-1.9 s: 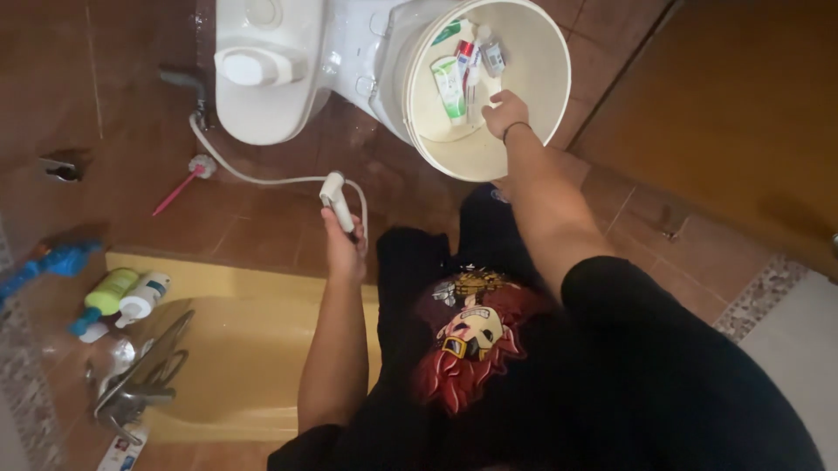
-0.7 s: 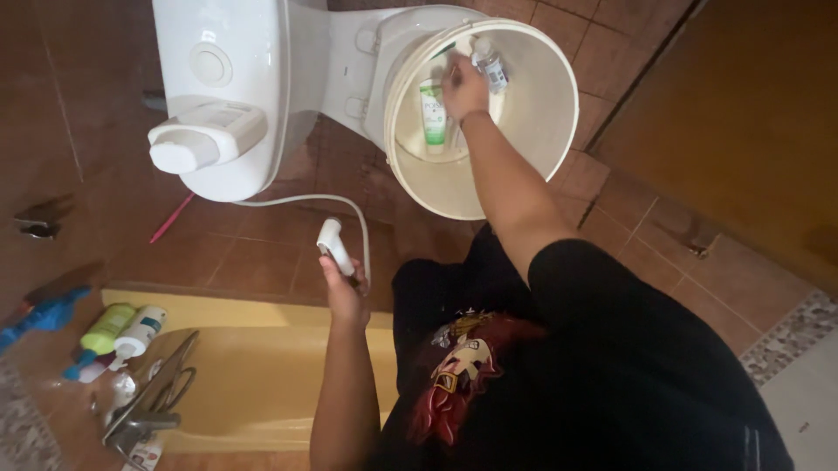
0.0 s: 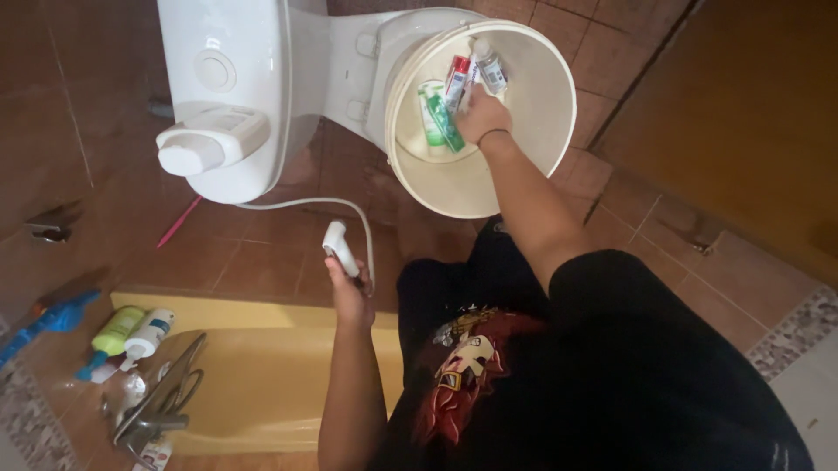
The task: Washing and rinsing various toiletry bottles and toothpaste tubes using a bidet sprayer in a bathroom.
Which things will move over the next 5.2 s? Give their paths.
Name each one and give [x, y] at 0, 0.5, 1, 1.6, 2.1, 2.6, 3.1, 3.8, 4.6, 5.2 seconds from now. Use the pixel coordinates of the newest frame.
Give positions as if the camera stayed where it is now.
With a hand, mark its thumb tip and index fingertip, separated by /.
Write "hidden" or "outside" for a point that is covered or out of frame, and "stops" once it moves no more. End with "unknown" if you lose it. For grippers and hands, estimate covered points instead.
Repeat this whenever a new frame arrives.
white bidet sprayer: [340, 247] [344, 245] [342, 244] [343, 244] [344, 242] [346, 240] [351, 241] [303, 279] [223, 390] [189, 413]
white and purple toothpaste tube: [472, 118] [472, 118] [472, 118] [472, 118] [472, 101] [472, 82] [439, 100] [324, 193] [201, 289] [217, 297]
small dark green tube: [445, 124] [432, 107] [424, 101] [414, 109] [406, 115] [406, 115] [406, 115] [406, 115] hidden hidden
left hand: [324, 260]/[356, 264] [329, 257]/[361, 263] [327, 257]/[359, 262] [328, 257]/[361, 262] [328, 255]/[361, 260] [331, 254]/[362, 257] [336, 253]/[368, 258] [290, 304]/[326, 297] [227, 412]/[262, 391] [194, 433]/[229, 406]
right hand: [458, 116]/[470, 100] [432, 124]/[440, 104] [421, 116]/[439, 83] [410, 118]/[422, 102] [431, 107]/[444, 99] [457, 101]/[479, 96] [424, 109]/[442, 99] [294, 211]/[279, 221] [141, 338]/[163, 339] [157, 355]/[162, 341]

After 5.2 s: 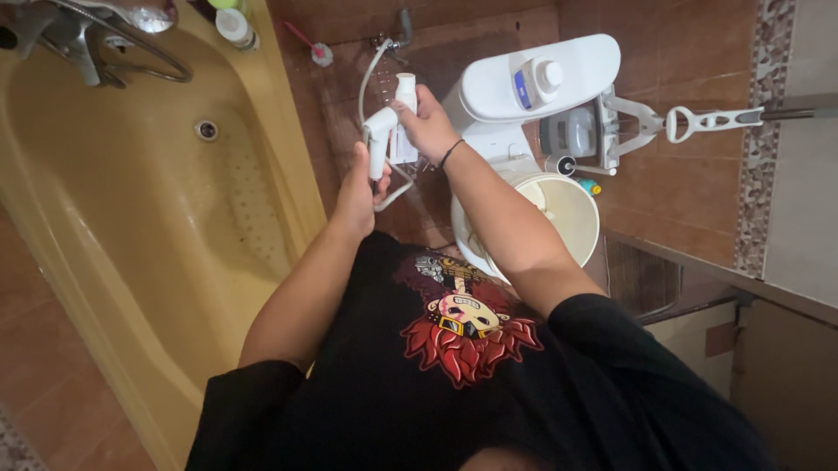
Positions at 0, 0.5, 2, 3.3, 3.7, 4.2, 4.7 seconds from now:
white bidet sprayer: [377, 137] [377, 132] [383, 123] stops
white and purple toothpaste tube: [405, 122] [407, 137] [418, 130] [425, 125] [427, 130] stops
left hand: [357, 146]/[387, 167] [355, 142]/[385, 167] [358, 128]/[386, 160] stops
right hand: [397, 96]/[394, 94] [391, 96]/[391, 87] [406, 68]/[401, 86] [402, 108]/[405, 85] [405, 105]/[404, 91] [403, 102]/[411, 89] [403, 84]/[396, 83]

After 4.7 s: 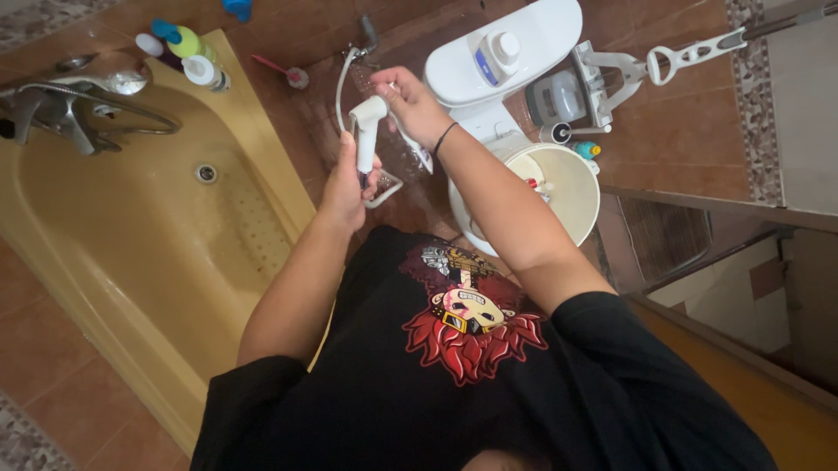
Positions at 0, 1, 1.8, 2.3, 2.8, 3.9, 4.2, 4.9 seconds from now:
white bidet sprayer: [367, 128] [365, 136] [385, 138] stops
white and purple toothpaste tube: [410, 133] [497, 115] [535, 139] [533, 136] [532, 136] [534, 120] stops
left hand: [341, 136]/[374, 165] [342, 144]/[372, 166] [360, 142]/[385, 159] [358, 141]/[385, 164] [360, 142]/[385, 162] [362, 140]/[388, 164] [365, 141]/[391, 170] [363, 142]/[390, 173]
right hand: [379, 86]/[372, 86] [560, 103]/[557, 78] [574, 165]/[603, 123] [568, 164]/[597, 126] [568, 164]/[596, 124] [608, 138]/[591, 138] stops

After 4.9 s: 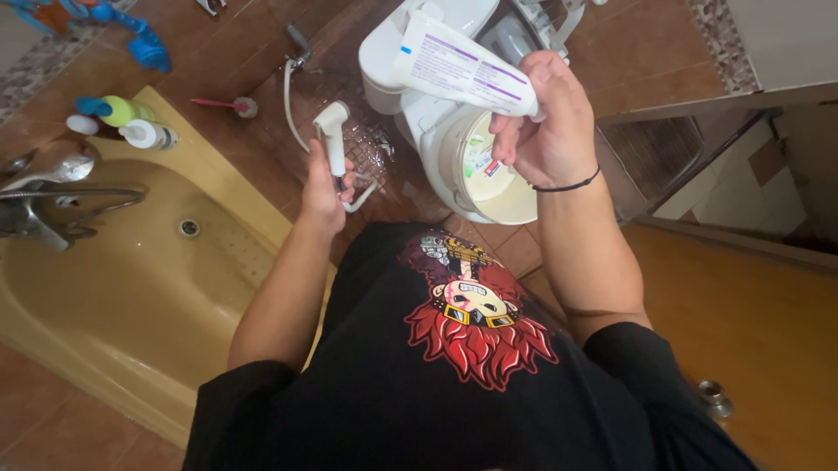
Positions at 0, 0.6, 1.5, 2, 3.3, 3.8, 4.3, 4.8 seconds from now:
white and purple toothpaste tube: [465, 69] [504, 44] [515, 78] [522, 70] [557, 137] [574, 140] stops
right hand: [546, 65]/[523, 72] [561, 71]/[509, 52] [532, 100]/[491, 81] [536, 110]/[509, 59] [502, 175]/[515, 126] [565, 175]/[519, 150] [562, 178]/[522, 155] [562, 179]/[522, 156]

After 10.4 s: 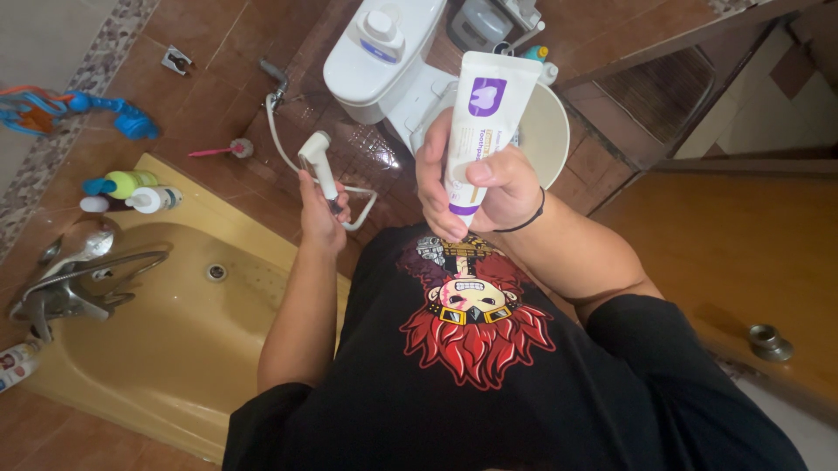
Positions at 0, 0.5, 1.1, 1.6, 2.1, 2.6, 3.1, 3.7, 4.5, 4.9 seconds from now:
white and purple toothpaste tube: [482, 133] [476, 133] [474, 127] [470, 133] [468, 138] [451, 153] [409, 135] [413, 141] [453, 140] [462, 135]
right hand: [478, 172]/[436, 156] [509, 132]/[429, 149] [510, 119]/[436, 156] [520, 111]/[434, 161] [512, 111]/[434, 160] [488, 106]/[428, 165] [413, 150]/[401, 132] [452, 174]/[411, 126] [493, 169]/[468, 113] [500, 163]/[479, 108]

